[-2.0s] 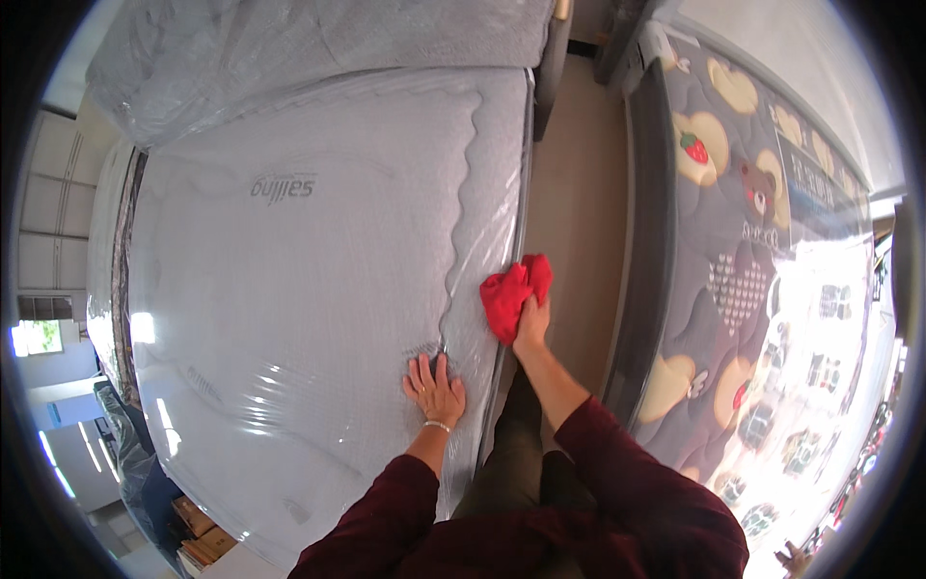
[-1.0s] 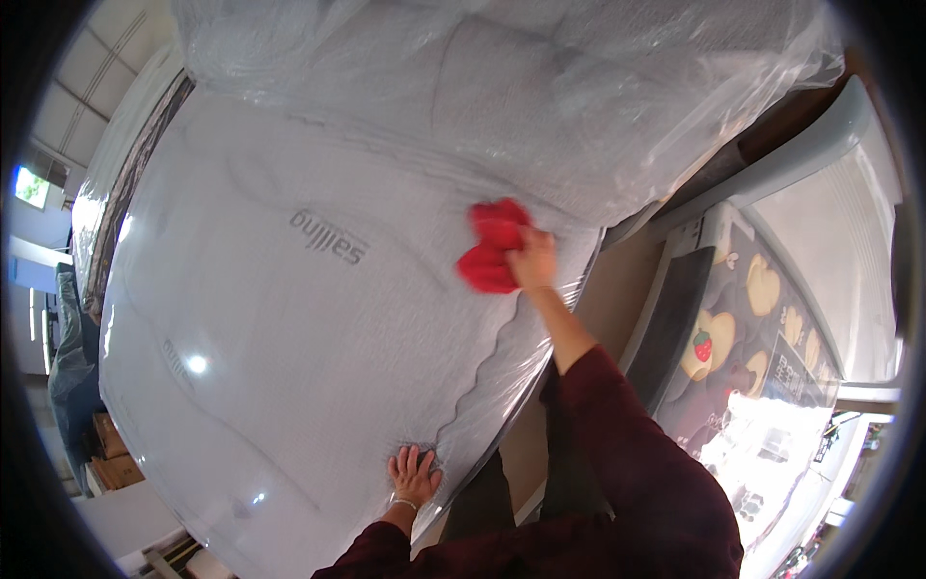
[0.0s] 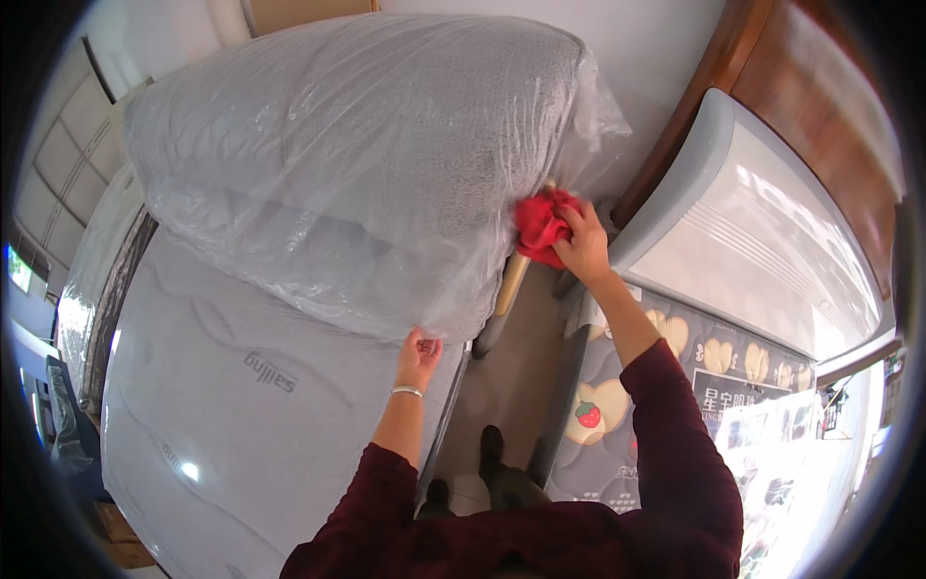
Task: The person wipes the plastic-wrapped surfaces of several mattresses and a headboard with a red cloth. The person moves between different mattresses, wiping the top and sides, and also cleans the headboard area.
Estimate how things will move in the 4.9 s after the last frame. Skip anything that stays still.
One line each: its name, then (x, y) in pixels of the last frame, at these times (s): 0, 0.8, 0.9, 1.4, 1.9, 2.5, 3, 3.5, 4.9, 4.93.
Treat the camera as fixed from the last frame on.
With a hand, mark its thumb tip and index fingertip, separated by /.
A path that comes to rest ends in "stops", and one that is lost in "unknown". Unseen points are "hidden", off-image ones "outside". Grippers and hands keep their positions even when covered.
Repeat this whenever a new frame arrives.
red cloth: (544, 226) (532, 290) (554, 216) (483, 364) (484, 314) (504, 304) (483, 280) (480, 348) outside outside
left hand: (415, 329)/(419, 330) (392, 367)/(407, 367) (389, 375)/(405, 375) (372, 429)/(375, 432) (389, 444)/(376, 439) (390, 446)/(382, 438) (406, 427)/(399, 415) (403, 433)/(404, 424) (549, 170)/(551, 118) (561, 159)/(565, 106)
right hand: (559, 241)/(555, 214) (534, 286)/(543, 274) (550, 239)/(558, 226) (488, 348)/(493, 342) (482, 319)/(483, 313) (496, 317)/(502, 307) (486, 294)/(488, 281) (478, 353)/(476, 350) outside outside

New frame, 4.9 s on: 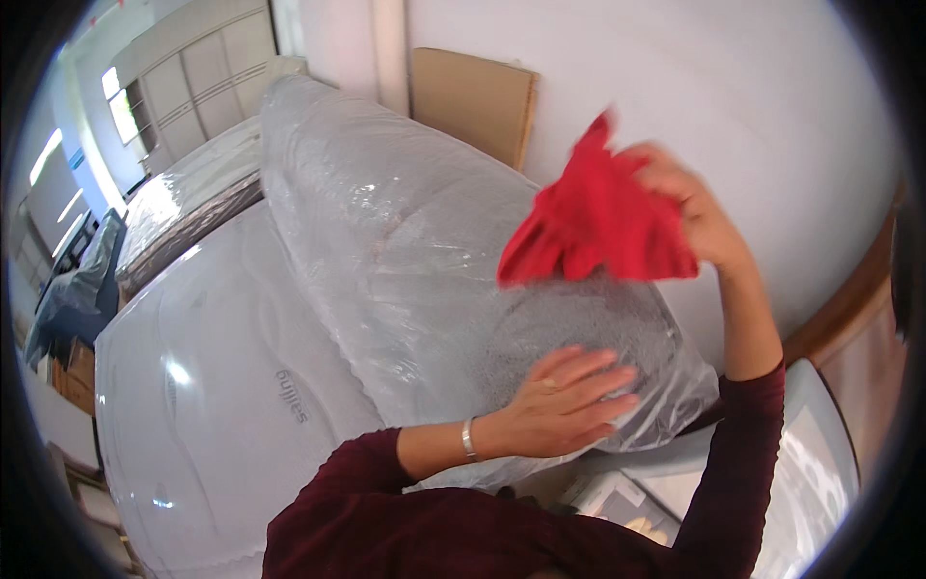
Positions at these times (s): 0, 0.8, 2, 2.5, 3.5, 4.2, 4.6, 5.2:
red cloth: (598, 214) (419, 138) (712, 418) (571, 472) (463, 358) (346, 419) (407, 481) (599, 509)
left hand: (601, 433)/(632, 396) (621, 410)/(655, 369) (635, 510)/(656, 496) (494, 497)/(498, 486) (459, 372)/(445, 341) (347, 409)/(342, 404) (415, 479)/(410, 478) (579, 523)/(609, 473)
right hand: (644, 219)/(624, 191) (450, 135)/(430, 128) (696, 424)/(698, 401) (573, 495)/(571, 475) (631, 326)/(643, 289) (614, 321)/(627, 284) (622, 332)/(637, 297) (583, 524)/(632, 494)

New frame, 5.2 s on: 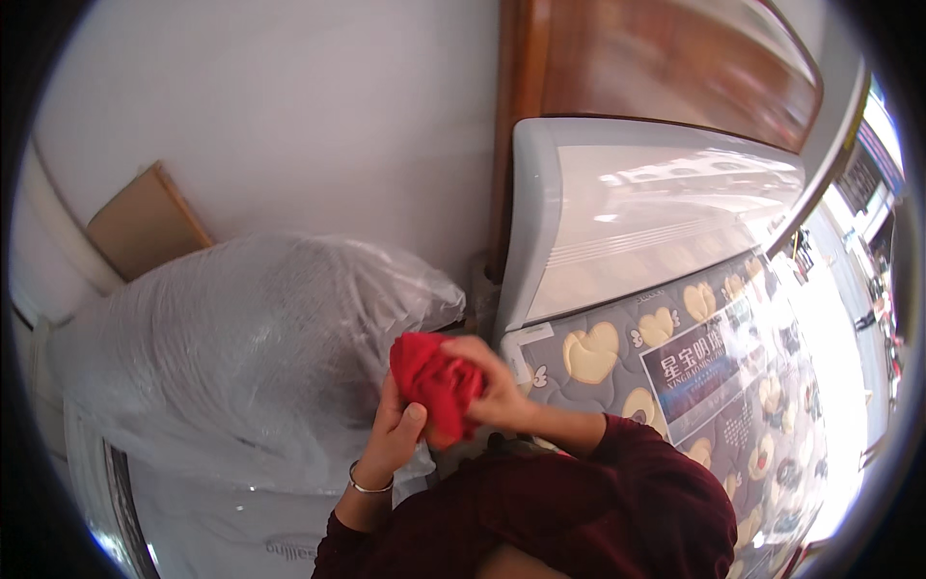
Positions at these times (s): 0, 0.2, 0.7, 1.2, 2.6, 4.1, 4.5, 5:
red cloth: (435, 381) (574, 232) (540, 152) (643, 123) outside (666, 129) (532, 146) (558, 290)
left hand: (427, 406)/(409, 353) (452, 364)/(435, 316) (481, 321)/(480, 301) (521, 253)/(510, 231) (561, 173)/(554, 156) (506, 142)/(506, 138) (450, 143)/(447, 134) (484, 199)/(478, 196)
right hand: (449, 399)/(443, 346) (610, 199)/(623, 182) (473, 145)/(478, 139) (661, 125)/(670, 118) outside (662, 133)/(670, 128) (537, 163)/(539, 153) (559, 291)/(581, 289)

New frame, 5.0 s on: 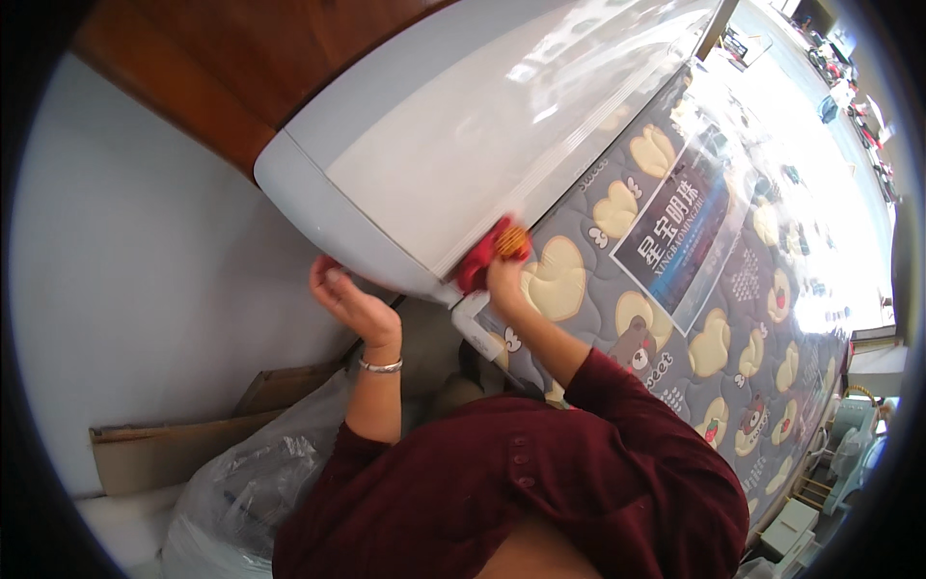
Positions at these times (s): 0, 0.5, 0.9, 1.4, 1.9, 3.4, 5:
red cloth: (492, 252) (386, 319) (374, 266) (267, 187) (255, 207) (552, 273) (704, 486)
left hand: (328, 271)/(323, 255) (348, 322)/(343, 296) (376, 266)/(363, 264) (291, 204)/(274, 200) (274, 206)/(250, 197) (412, 329)/(405, 315) (627, 358)/(630, 342)
right hand: (494, 253)/(518, 233) (549, 210)/(548, 170) (440, 131)/(432, 81) (437, 133)/(428, 84) (438, 135)/(433, 86) (538, 298)/(539, 298) (689, 487)/(692, 487)

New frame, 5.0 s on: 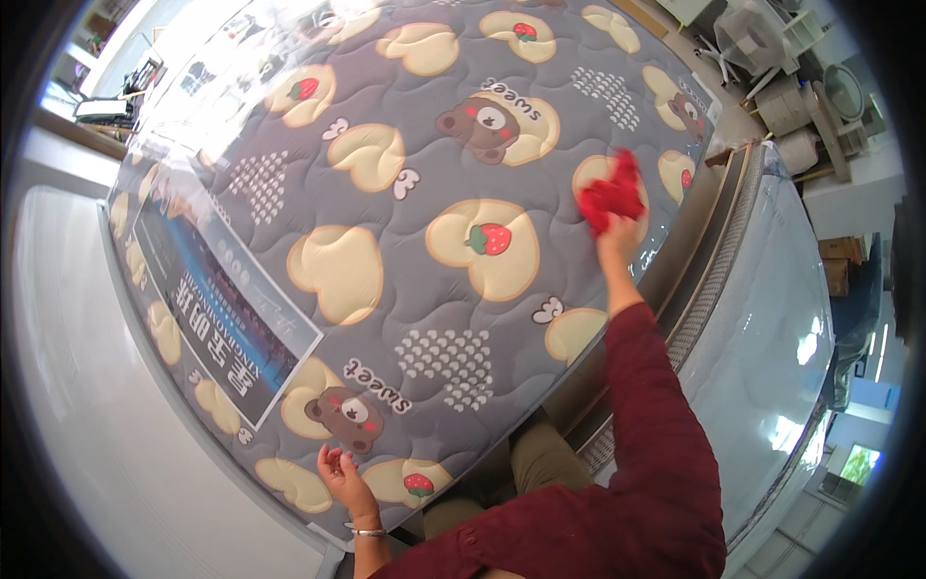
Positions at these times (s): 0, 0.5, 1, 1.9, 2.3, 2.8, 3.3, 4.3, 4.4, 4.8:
red cloth: (612, 195) (513, 233) (484, 82) (632, 193) (366, 148) (180, 267) (173, 330) (290, 458) (217, 274) (208, 242)
left hand: (343, 455)/(326, 443) (379, 310)/(350, 300) (377, 319)/(351, 307) (394, 305)/(366, 298) (372, 354)/(353, 341) (304, 468)/(294, 467) (305, 471)/(296, 470) (290, 526)/(281, 525) (285, 465)/(269, 468) (292, 451)/(273, 455)
right hand: (607, 228)/(608, 219) (508, 282)/(502, 270) (492, 100)/(493, 99) (625, 192)/(632, 180) (355, 169)/(350, 152) (184, 293)/(173, 280) (169, 342)/(159, 329) (284, 441)/(282, 437) (235, 284)/(231, 275) (205, 266)/(202, 248)

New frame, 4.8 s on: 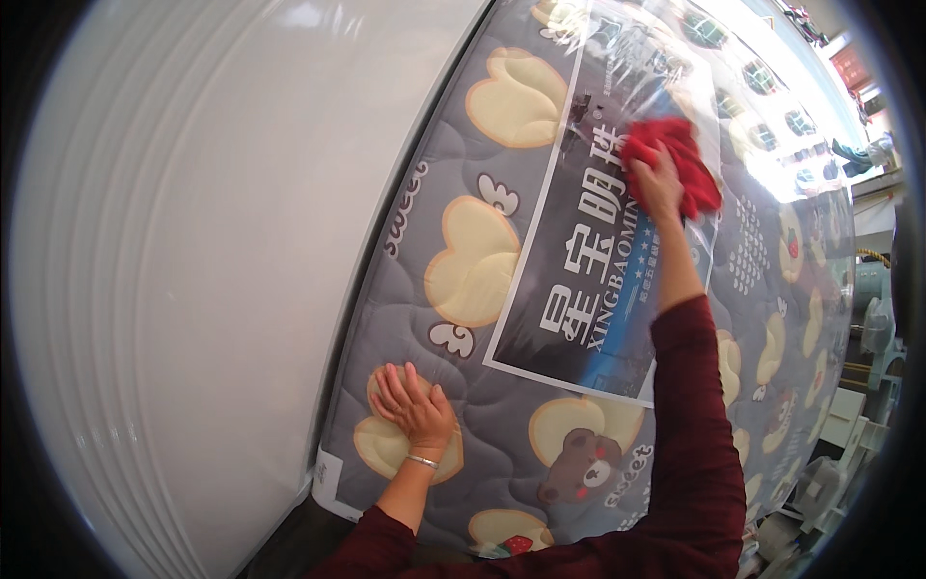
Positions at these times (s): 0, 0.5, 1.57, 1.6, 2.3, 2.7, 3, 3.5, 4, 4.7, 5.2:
red cloth: (671, 165) (373, 356) (468, 354) (434, 383) outside (405, 163) (287, 139) (436, 35) hidden hidden hidden
left hand: (434, 388)/(407, 365) (359, 492)/(338, 469) outside unknown
right hand: (637, 161)/(646, 144) (374, 436)/(359, 415) (464, 384)/(468, 370) (442, 398)/(442, 385) outside (380, 154)/(396, 143) (280, 110)/(301, 79) (410, 24)/(442, 1) unknown

